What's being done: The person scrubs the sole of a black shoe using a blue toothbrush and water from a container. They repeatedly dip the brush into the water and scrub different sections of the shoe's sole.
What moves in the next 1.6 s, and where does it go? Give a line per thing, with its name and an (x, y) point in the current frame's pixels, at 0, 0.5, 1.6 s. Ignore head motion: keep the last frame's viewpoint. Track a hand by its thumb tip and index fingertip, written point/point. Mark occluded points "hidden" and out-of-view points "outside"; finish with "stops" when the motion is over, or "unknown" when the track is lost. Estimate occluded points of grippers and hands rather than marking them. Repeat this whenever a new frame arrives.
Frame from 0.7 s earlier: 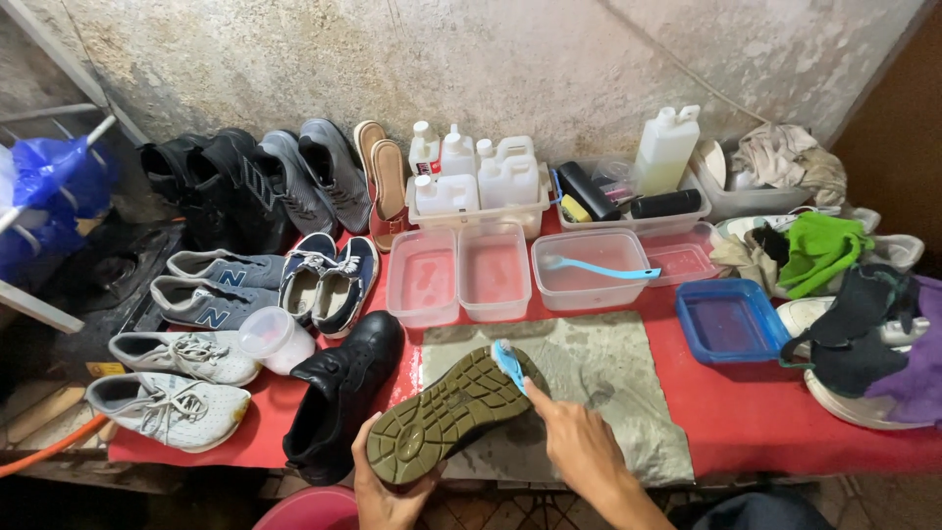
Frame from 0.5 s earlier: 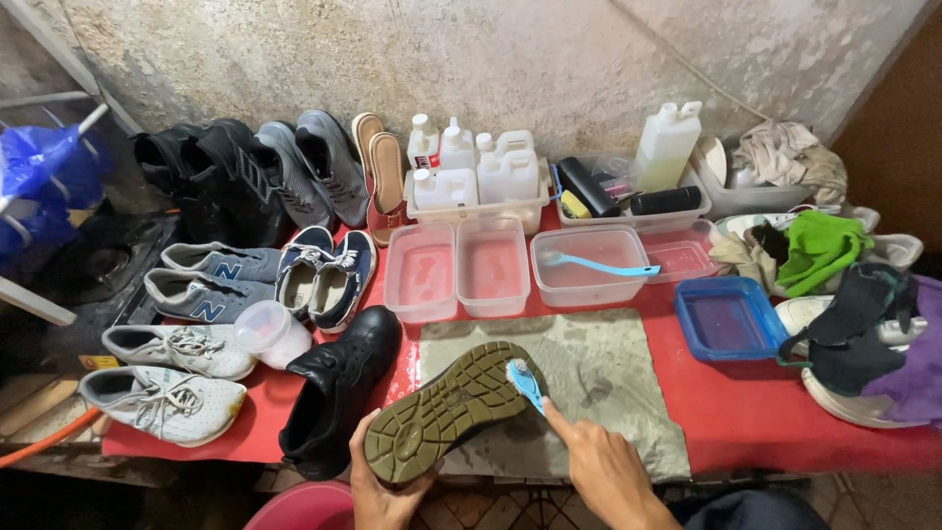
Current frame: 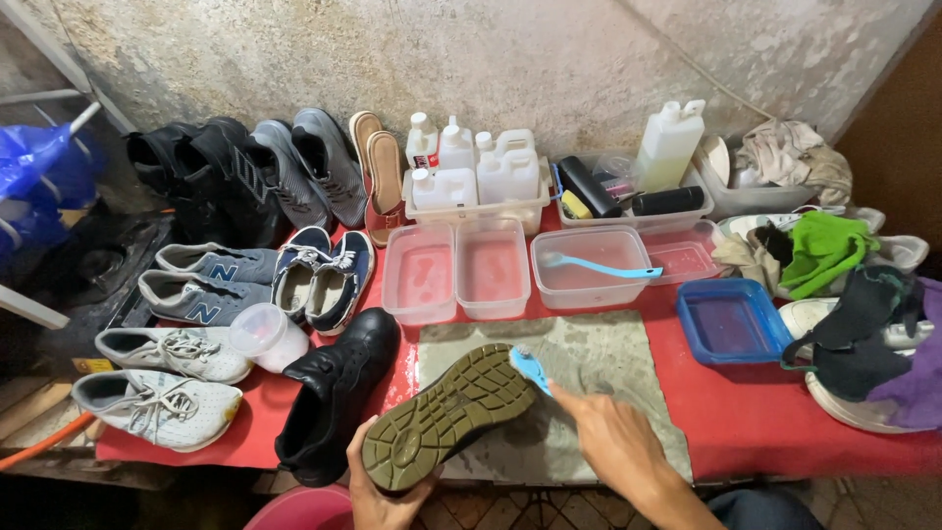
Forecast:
blue toothbrush: (534, 372) (536, 342) (514, 256)
left hand: (442, 469)/(376, 417) (439, 477)/(373, 422) (427, 455)/(381, 402)
right hand: (598, 416)/(550, 375) (551, 371)/(546, 357) (539, 276)/(537, 272)

